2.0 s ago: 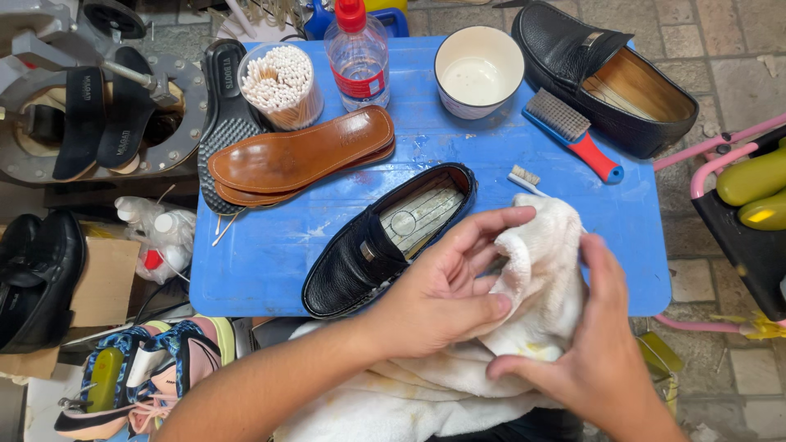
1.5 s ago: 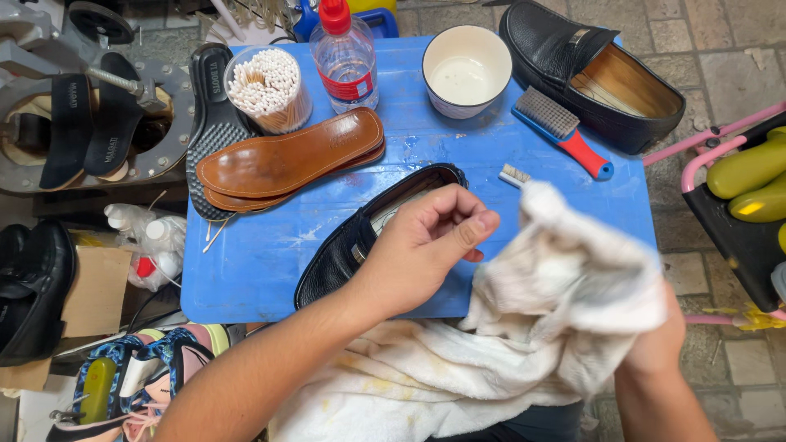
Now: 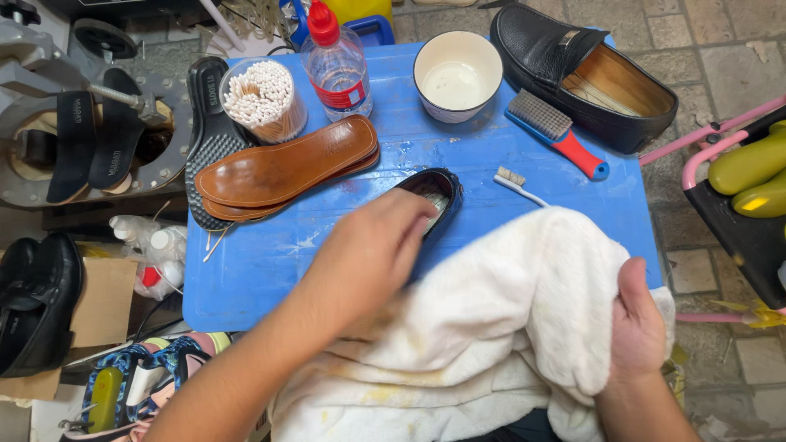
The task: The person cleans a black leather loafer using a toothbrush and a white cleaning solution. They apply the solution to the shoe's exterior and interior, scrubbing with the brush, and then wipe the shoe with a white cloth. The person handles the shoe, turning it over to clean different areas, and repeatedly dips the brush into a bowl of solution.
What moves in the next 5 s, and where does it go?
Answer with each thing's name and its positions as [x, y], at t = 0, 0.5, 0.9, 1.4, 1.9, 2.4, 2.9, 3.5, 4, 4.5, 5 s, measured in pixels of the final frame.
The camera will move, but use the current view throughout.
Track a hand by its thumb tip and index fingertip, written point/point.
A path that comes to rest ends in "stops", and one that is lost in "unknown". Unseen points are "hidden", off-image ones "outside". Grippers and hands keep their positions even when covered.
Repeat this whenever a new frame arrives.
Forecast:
black leather loafer: [411, 227] [369, 256] [375, 243] [376, 246] [375, 243] [376, 259] [372, 256] [376, 250] [365, 255] stops
stained white cloth: [479, 334] [454, 322] [456, 340] [453, 327] [455, 346] [462, 330] [456, 334] [448, 324] stops
left hand: [429, 234]/[433, 219] [392, 248]/[445, 177] [389, 240]/[438, 164] [386, 244]/[440, 175] [382, 237]/[432, 168] [361, 243]/[415, 183] [366, 235]/[417, 182] [364, 206]/[406, 169] [330, 200]/[405, 175] [324, 202]/[409, 172] [343, 208]/[409, 176]
right hand: [628, 267]/[564, 242] [457, 215]/[458, 180] [456, 282]/[457, 229] [446, 252]/[454, 205] [437, 291]/[442, 269] [466, 252]/[465, 218] [449, 281]/[447, 246] [477, 255]/[478, 196] [416, 267]/[406, 223] [411, 259]/[406, 215] [436, 243]/[428, 216]

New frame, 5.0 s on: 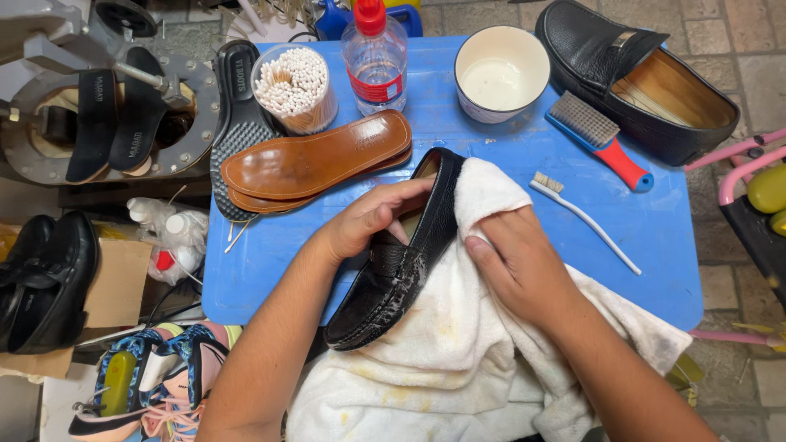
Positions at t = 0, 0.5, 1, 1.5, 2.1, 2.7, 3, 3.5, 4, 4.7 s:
black leather loafer: [400, 254] [407, 246] [411, 242] [421, 249] [406, 262] [386, 273] [375, 262] [357, 266] stops
stained white cloth: [476, 338] [466, 366] [460, 371] [473, 368] [487, 356] [475, 371] [470, 371] [474, 365] [467, 362] [474, 355]
left hand: [382, 208]/[443, 175] [381, 208]/[435, 195] [412, 225]/[426, 237] [432, 240]/[435, 239] [443, 241]/[423, 240] [425, 282]/[410, 282] [395, 258]/[399, 262] [366, 245]/[372, 250] [369, 245]/[381, 241] [367, 253]/[384, 248]
right hand: [471, 248]/[462, 219] [440, 319]/[428, 288] [433, 335]/[424, 301] [467, 324]/[449, 300] [486, 281]/[475, 257] [444, 284]/[435, 275] [456, 293]/[448, 285] [497, 294]/[478, 283] [470, 285]/[466, 273] [468, 262]/[452, 255]

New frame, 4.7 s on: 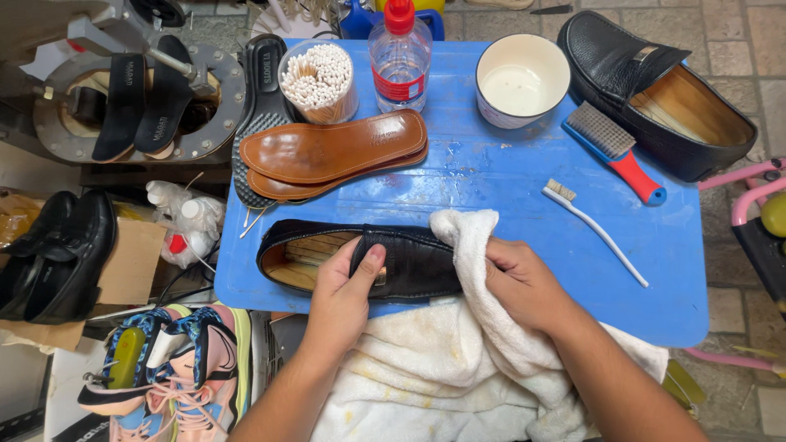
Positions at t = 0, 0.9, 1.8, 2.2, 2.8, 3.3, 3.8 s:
black leather loafer: [371, 262] [374, 265] [392, 280] [402, 293] [414, 253] [421, 247] [409, 251]
stained white cloth: [479, 356] [481, 348] [503, 357] [493, 353] [467, 358] [476, 344] [480, 345]
left hand: [380, 249]/[396, 246] [382, 254]/[397, 251] [412, 290]/[410, 287] [385, 304]/[388, 289] [421, 214]/[420, 232] [422, 215]/[434, 222] [417, 277]/[433, 244]
right hand: [477, 264]/[461, 257] [514, 241]/[502, 226] [499, 265]/[494, 252] [541, 253]/[530, 218] [470, 270]/[486, 241] [502, 248]/[512, 231] [529, 248]/[530, 222]

